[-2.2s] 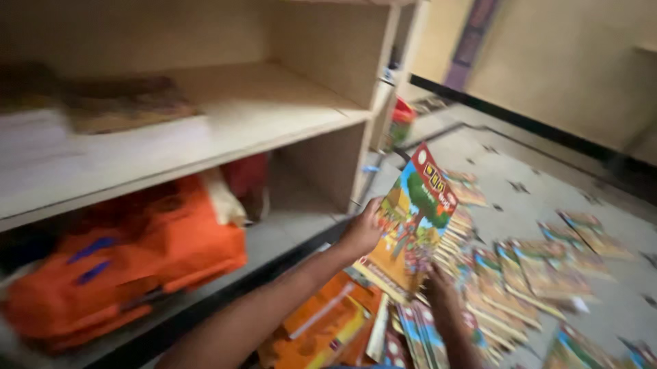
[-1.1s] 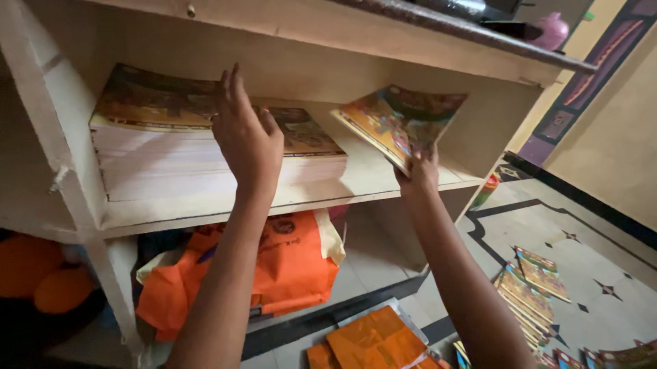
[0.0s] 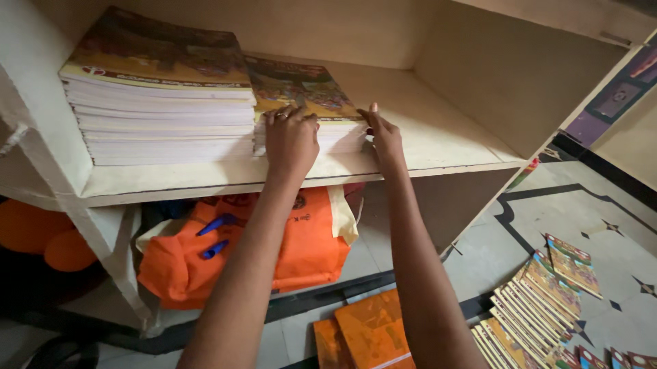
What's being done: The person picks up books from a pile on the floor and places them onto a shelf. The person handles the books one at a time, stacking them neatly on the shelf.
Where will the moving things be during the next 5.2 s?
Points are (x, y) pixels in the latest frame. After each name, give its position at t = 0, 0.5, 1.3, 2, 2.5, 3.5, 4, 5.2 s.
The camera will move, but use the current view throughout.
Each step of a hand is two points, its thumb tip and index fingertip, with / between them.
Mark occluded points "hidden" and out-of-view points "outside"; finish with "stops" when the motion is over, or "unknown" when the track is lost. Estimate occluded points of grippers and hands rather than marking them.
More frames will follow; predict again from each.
colorful illustrated workbook: (300, 89) (302, 89) hidden hidden hidden hidden (303, 115) hidden
colorful illustrated workbook: hidden hidden outside outside outside outside (570, 318) (298, 85)
left hand: (315, 126)/(316, 123) (313, 127)/(313, 124) (415, 235)/(431, 214) (472, 358)/(472, 336) outside outside (509, 296)/(501, 247) (297, 114)/(288, 71)
right hand: (371, 109)/(361, 112) (364, 114)/(359, 119) outside outside outside outside outside (367, 112)/(365, 113)

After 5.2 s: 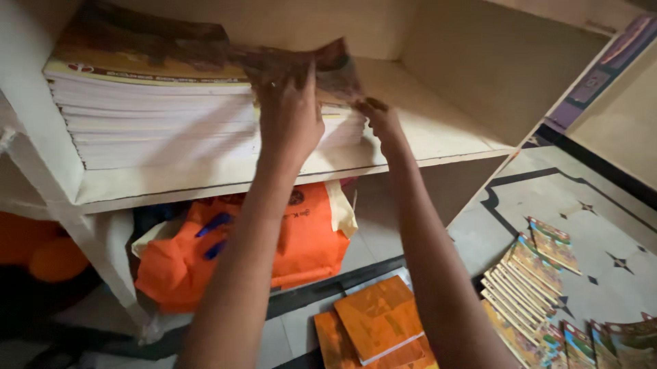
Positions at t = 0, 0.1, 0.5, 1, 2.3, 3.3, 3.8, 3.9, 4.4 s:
colorful illustrated workbook: outside outside outside outside outside outside outside outside (516, 338)
left hand: (313, 102)/(305, 60) (314, 117)/(308, 96) (301, 122)/(304, 101) (309, 122)/(305, 107) (446, 203)/(454, 182) outside outside outside (532, 343)/(530, 315)
right hand: (370, 100)/(367, 101) (369, 95)/(365, 95) (367, 105)/(357, 101) (367, 110)/(355, 101) (558, 318)/(525, 318) outside outside outside outside

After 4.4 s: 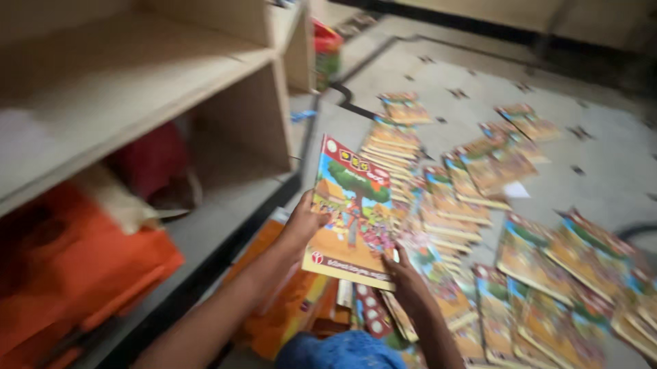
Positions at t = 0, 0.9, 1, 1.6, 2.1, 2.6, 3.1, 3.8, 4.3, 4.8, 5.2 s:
colorful illustrated workbook: (352, 215) (45, 62) outside outside outside outside outside hidden hidden hidden hidden
colorful illustrated workbook: (429, 282) (429, 282) (429, 282) (429, 282) (429, 282) (429, 282) (429, 282) (429, 282) (429, 282) (377, 274) (376, 269)
left hand: (329, 219)/(326, 195) outside outside outside outside outside outside (123, 172)/(105, 134) (305, 239)/(297, 220) (360, 271)/(355, 264) (361, 274)/(354, 250)
right hand: (388, 271)/(381, 255) (155, 73)/(172, 49) (87, 52)/(102, 28) (13, 56)/(15, 58) (4, 74)/outside (1, 76)/outside (6, 77)/outside (323, 186)/(331, 159) (439, 273)/(453, 266) (390, 283)/(413, 284) (383, 286)/(390, 283)

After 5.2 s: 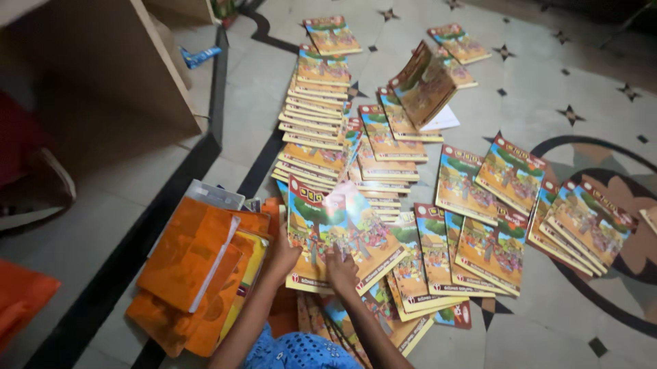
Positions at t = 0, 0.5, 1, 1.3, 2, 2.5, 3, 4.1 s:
colorful illustrated workbook: (318, 236) (251, 169) outside outside outside outside outside outside
left hand: (301, 247)/(290, 222) (218, 197)/(198, 156) outside unknown
right hand: (328, 252)/(336, 245) (304, 229)/(298, 217) (143, 195)/(109, 148) outside outside outside outside outside

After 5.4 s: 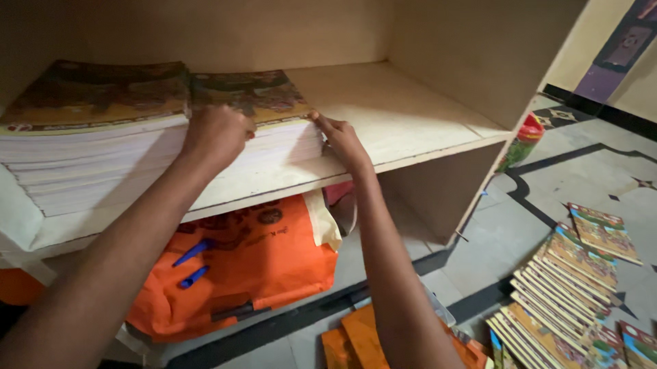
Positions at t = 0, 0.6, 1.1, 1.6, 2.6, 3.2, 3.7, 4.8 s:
colorful illustrated workbook: (251, 98) hidden hidden hidden (230, 105) (230, 105) hidden hidden
colorful illustrated workbook: hidden outside outside outside (474, 264) (386, 110) (224, 91) (230, 100)
left hand: (244, 131)/(251, 135) (412, 246)/(423, 230) outside outside (442, 243)/(448, 225) (229, 101)/(188, 56) (224, 124)/(230, 121) (223, 134)/(234, 140)
right hand: (316, 114)/(314, 123) (493, 301)/(493, 294) outside outside (532, 350)/(532, 320) (433, 160)/(452, 131) (305, 94)/(306, 92) (315, 120)/(306, 117)

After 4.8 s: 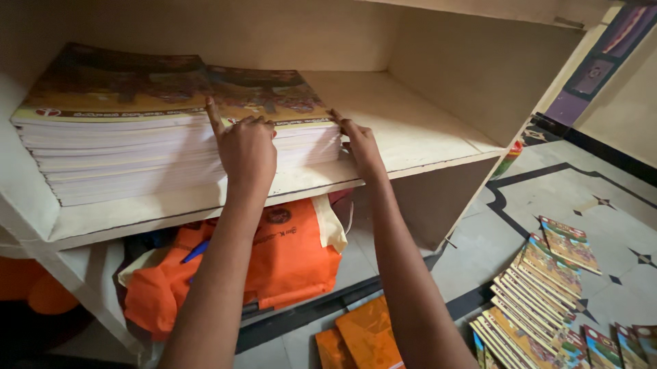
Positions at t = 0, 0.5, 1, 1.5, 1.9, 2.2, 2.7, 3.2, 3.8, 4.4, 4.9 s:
colorful illustrated workbook: (269, 95) (268, 97) (271, 109) (271, 109) (271, 109) (271, 109) (271, 109) (271, 109) (271, 109) (271, 109) hidden
colorful illustrated workbook: outside outside outside outside outside outside outside outside (523, 232) (309, 68) (251, 86)
left hand: (263, 128)/(271, 135) (259, 128)/(270, 140) (268, 137)/(274, 134) (432, 284)/(437, 265) outside outside outside outside/(545, 346) (459, 207)/(456, 171) (222, 82)/(164, 10) (259, 127)/(259, 124)
right hand: (346, 121)/(333, 117) (341, 118)/(331, 118) (359, 149)/(356, 134) outside outside outside outside outside (582, 294)/(558, 261) (375, 103)/(373, 86) (343, 110)/(336, 106)

